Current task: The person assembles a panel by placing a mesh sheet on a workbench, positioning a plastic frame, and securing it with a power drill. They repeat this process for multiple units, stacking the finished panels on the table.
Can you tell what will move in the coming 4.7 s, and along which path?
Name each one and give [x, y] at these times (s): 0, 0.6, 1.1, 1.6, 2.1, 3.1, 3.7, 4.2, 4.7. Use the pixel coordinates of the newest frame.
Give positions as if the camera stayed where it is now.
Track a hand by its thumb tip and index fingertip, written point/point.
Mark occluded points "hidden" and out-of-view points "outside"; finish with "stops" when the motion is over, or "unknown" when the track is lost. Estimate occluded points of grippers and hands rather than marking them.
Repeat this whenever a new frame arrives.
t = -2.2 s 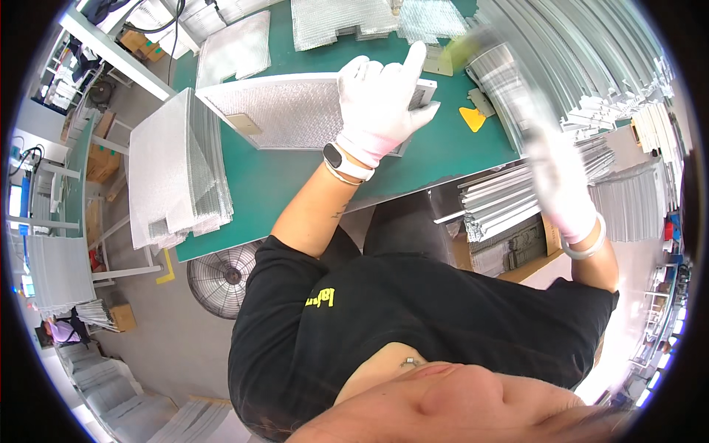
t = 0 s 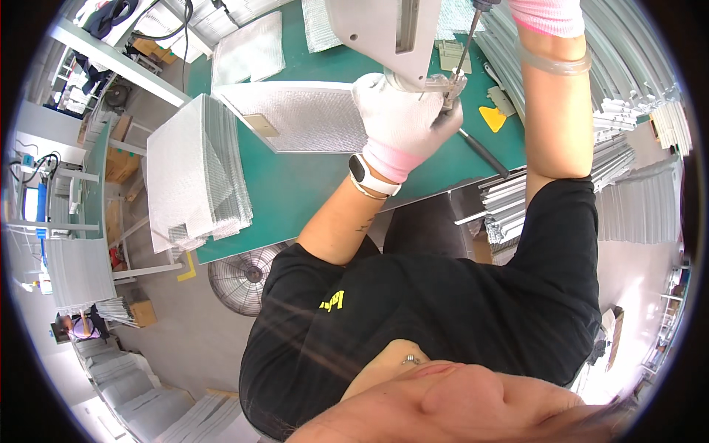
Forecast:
framed mesh filter panel: [316, 117] [307, 134] [308, 121] [308, 141] [342, 179] [386, 229] stops
power drill with screw feeder: [427, 22] [363, 54] [494, 62] [412, 12] [597, 30] [388, 32] [412, 35] [439, 31] [430, 3]
left hand: [446, 99]/[453, 91] [449, 105]/[438, 98] [450, 104]/[438, 82] [443, 126]/[432, 127] [354, 264]/[354, 259] [304, 74]/[324, 38] [361, 82]/[308, 24] [341, 81]/[379, 33] [328, 61]/outside

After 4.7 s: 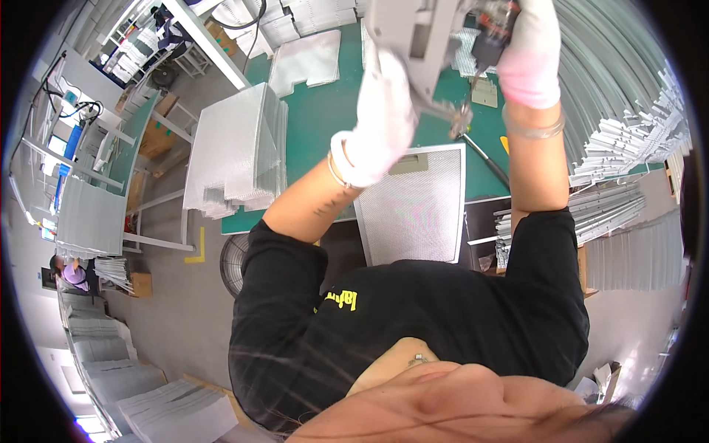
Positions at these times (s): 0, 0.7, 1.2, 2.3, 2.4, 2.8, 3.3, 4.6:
framed mesh filter panel: [411, 207] [411, 207] [411, 207] [408, 216] [413, 221] [439, 236] [443, 236] hidden
power drill with screw feeder: [454, 31] [463, 31] [447, 29] [472, 66] [468, 74] [433, 110] [442, 116] [435, 151]
left hand: [395, 53]/[417, 19] [405, 72]/[404, 38] [390, 29]/[411, 2] [404, 169]/[393, 163] [410, 179]/[398, 175] [425, 225]/[423, 202] [428, 226]/[429, 205] [433, 237]/[431, 218]
right hand: outside outside outside outside outside [488, 28]/[457, 34] [510, 42]/[467, 67] [462, 105]/[412, 78]

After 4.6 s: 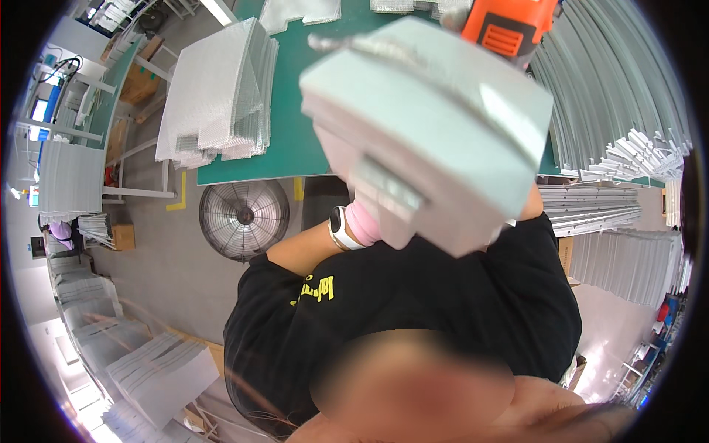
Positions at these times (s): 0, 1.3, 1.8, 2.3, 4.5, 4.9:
power drill with screw feeder: [449, 111] outside stops
notched metal mesh sheet: [202, 91] [204, 87] [202, 81] [165, 56] [383, 111] [382, 113]
left hand: [433, 208]/[434, 186] [240, 135]/[212, 118] [219, 120]/[210, 115] [148, 94]/[145, 100] [354, 98]/[344, 71] [355, 103]/[343, 79]

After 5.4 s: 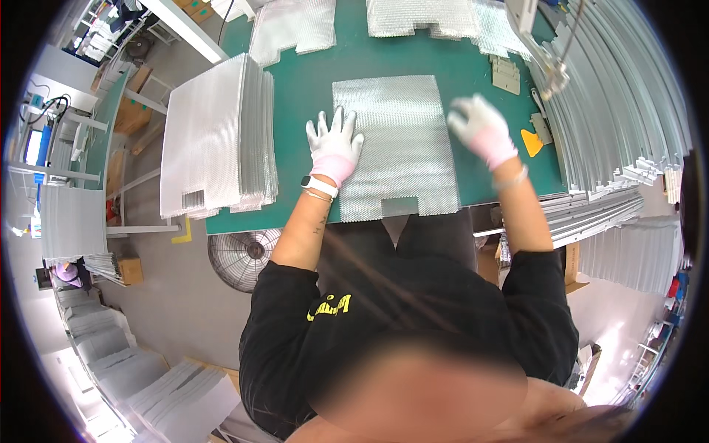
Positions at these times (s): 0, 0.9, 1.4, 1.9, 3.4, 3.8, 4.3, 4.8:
corrugated notched mesh sheet: [421, 13] outside outside outside [408, 34] [394, 129] stops
left hand: [358, 136]/[351, 111] [398, 18]/[369, 3] outside [367, 12]/[357, 12] [360, 83]/[334, 60] [365, 181]/[333, 156] [366, 182]/[336, 157] [365, 181]/[356, 151]
right hand: [454, 110]/[457, 100] [449, 16]/[460, 10] [478, 2]/outside outside [475, 82]/[479, 48] [448, 173]/[453, 146] [442, 173]/[446, 147] [396, 128]/[396, 117]

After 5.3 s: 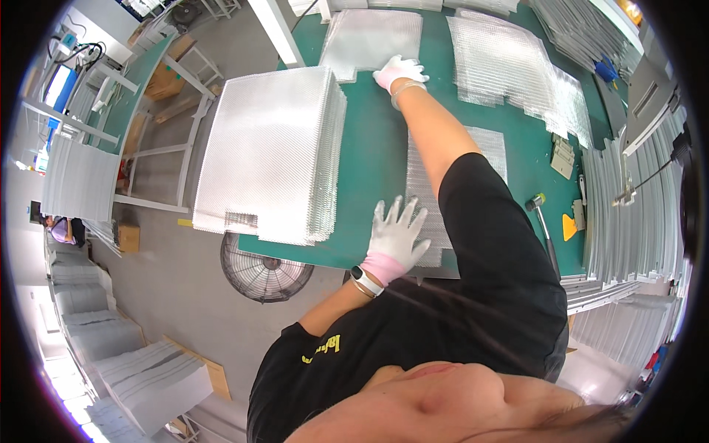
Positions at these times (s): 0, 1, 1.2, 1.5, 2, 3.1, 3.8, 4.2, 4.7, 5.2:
corrugated notched mesh sheet: [465, 177] [459, 190] [460, 198] [460, 198] hidden hidden hidden hidden hidden hidden
fine notched mesh sheet: [372, 40] [424, 28] [446, 144] [464, 192] [463, 202] [458, 197] [457, 194] [489, 190] hidden hidden
coarse notched mesh sheet: [567, 102] [567, 102] [567, 102] [567, 102] [567, 102] [567, 102] [576, 105] [454, 155] [464, 198] [452, 193]
left hand: [426, 240]/[423, 208] [425, 237]/[419, 205] [416, 230]/[404, 195] [411, 238]/[378, 197] [413, 223]/[404, 194] [407, 222]/[405, 191] [414, 221]/[413, 197] [449, 207]/[437, 158] [424, 234]/[400, 188] [423, 217]/[403, 180]
right hand: [384, 69]/[405, 59] [467, 31]/[466, 11] [534, 157]/[537, 130] [505, 243]/[512, 222] [492, 237]/[500, 218] [516, 196]/[516, 189] [595, 82]/[601, 73] [469, 232]/[466, 215] [502, 240]/[525, 208] [487, 226]/[499, 204]

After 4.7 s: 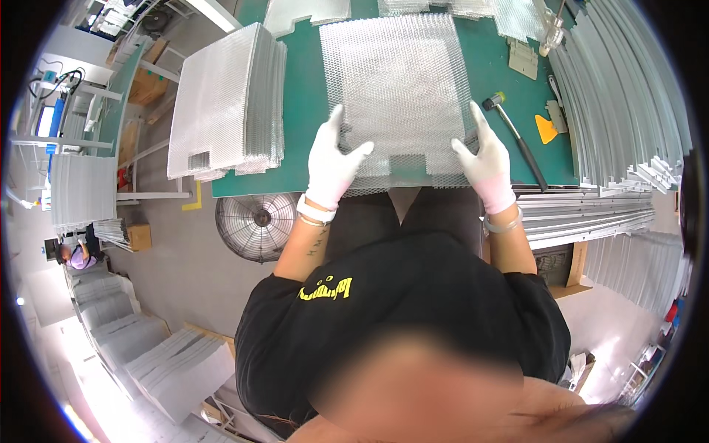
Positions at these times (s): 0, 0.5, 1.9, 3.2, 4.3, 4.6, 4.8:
coarse notched mesh sheet: [397, 100] [400, 106] [400, 128] stops
gray plastic latch: [523, 59] [523, 59] [509, 74] [416, 202] [409, 205] [412, 199] [413, 196]
left hand: [369, 145]/[332, 104] [376, 136]/[350, 104] [349, 188]/[340, 170] [386, 185]/[394, 195] [403, 198]/[410, 202] [403, 208]/[414, 207] [407, 219]/[409, 215]
right hand: [457, 140]/[474, 103] [447, 135]/[457, 111] [507, 89]/[512, 74] [426, 201]/[411, 196] [436, 189]/[429, 192] [438, 190]/[429, 191] [422, 195]/[406, 198]

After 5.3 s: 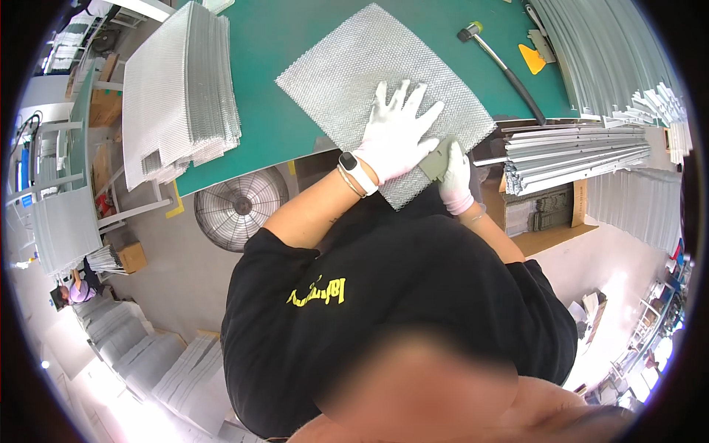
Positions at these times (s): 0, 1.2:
coarse notched mesh sheet: [385, 100] [381, 46]
left hand: [435, 141]/[440, 103] [411, 142]/[431, 118]
right hand: [451, 146]/[439, 143] [480, 165]/[476, 158]

